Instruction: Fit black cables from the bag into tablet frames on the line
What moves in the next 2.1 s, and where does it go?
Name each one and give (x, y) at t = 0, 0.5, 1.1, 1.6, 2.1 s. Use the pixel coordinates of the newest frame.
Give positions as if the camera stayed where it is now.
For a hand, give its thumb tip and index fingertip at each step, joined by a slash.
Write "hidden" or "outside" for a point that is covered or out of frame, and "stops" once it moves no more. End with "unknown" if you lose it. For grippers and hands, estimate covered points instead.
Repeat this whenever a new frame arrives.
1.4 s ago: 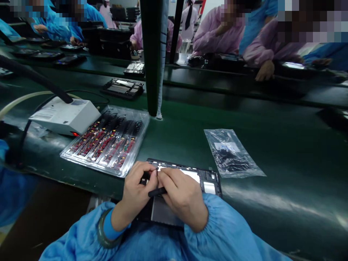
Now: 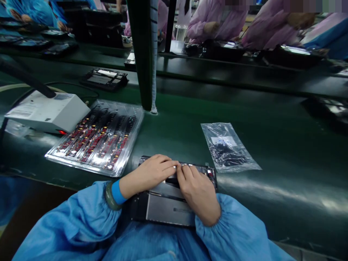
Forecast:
black tweezers: (174, 181) (192, 190) (192, 190) (191, 189) (213, 197)
right hand: (183, 173)/(179, 167) (200, 182)/(190, 174) (201, 180)/(190, 172) (199, 180)/(190, 172) (212, 184)/(206, 173)

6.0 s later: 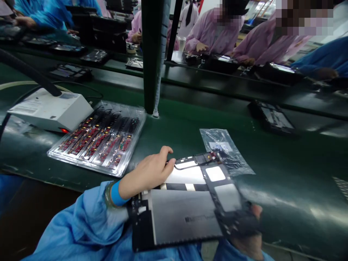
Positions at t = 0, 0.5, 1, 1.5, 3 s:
black tablet frame with silver panel: (188, 203) (193, 134) (180, 97) stops
black tweezers: hidden hidden (181, 136) (172, 154) (172, 154)
left hand: (173, 161)/(173, 158) (149, 144)/(149, 139) (157, 152)/(160, 150) (146, 150)/(151, 150) (103, 129)/(104, 128)

